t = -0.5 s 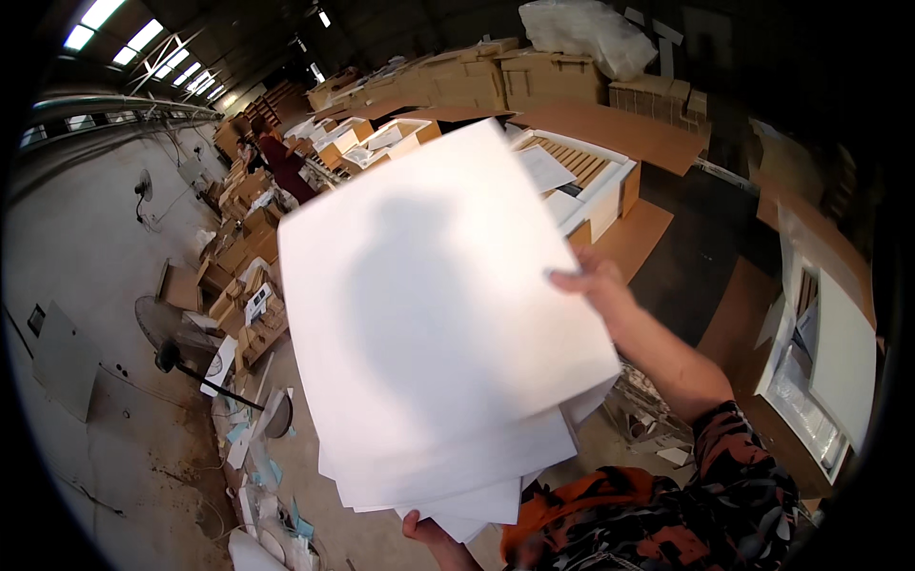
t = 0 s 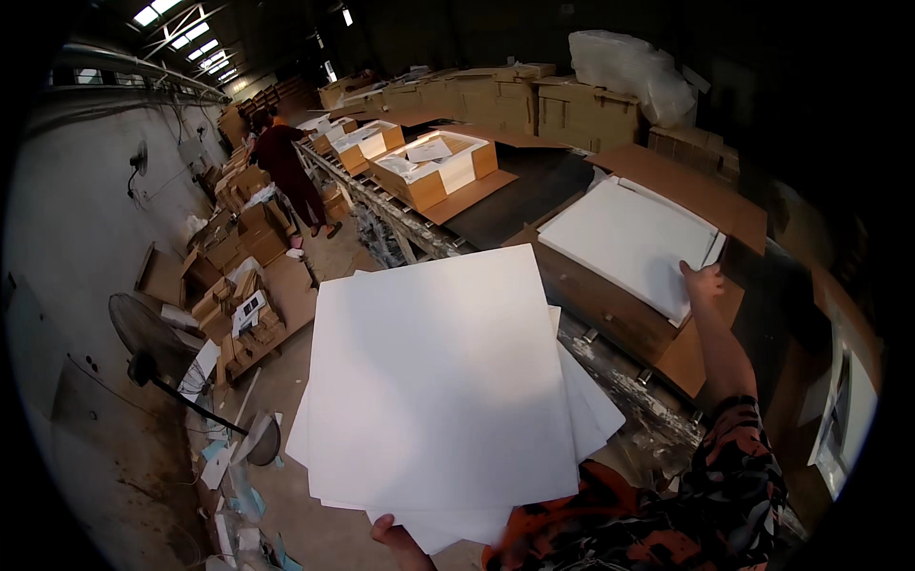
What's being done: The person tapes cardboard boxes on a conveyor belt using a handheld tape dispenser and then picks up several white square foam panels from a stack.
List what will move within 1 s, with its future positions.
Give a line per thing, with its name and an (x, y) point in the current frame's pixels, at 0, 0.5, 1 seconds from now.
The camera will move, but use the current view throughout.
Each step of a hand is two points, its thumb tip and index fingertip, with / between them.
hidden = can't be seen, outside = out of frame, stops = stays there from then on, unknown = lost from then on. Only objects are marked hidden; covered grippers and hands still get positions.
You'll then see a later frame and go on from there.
stack of white foam panels: (446, 407) (417, 346) (374, 298)
white square foam panel: (436, 375) (424, 299) (402, 165)
left hand: (389, 521)/(384, 482) (353, 405)/(358, 378) (327, 357)/(330, 339)
right hand: (682, 266)/(707, 265) (494, 256)/(501, 246) (482, 126)/(477, 130)

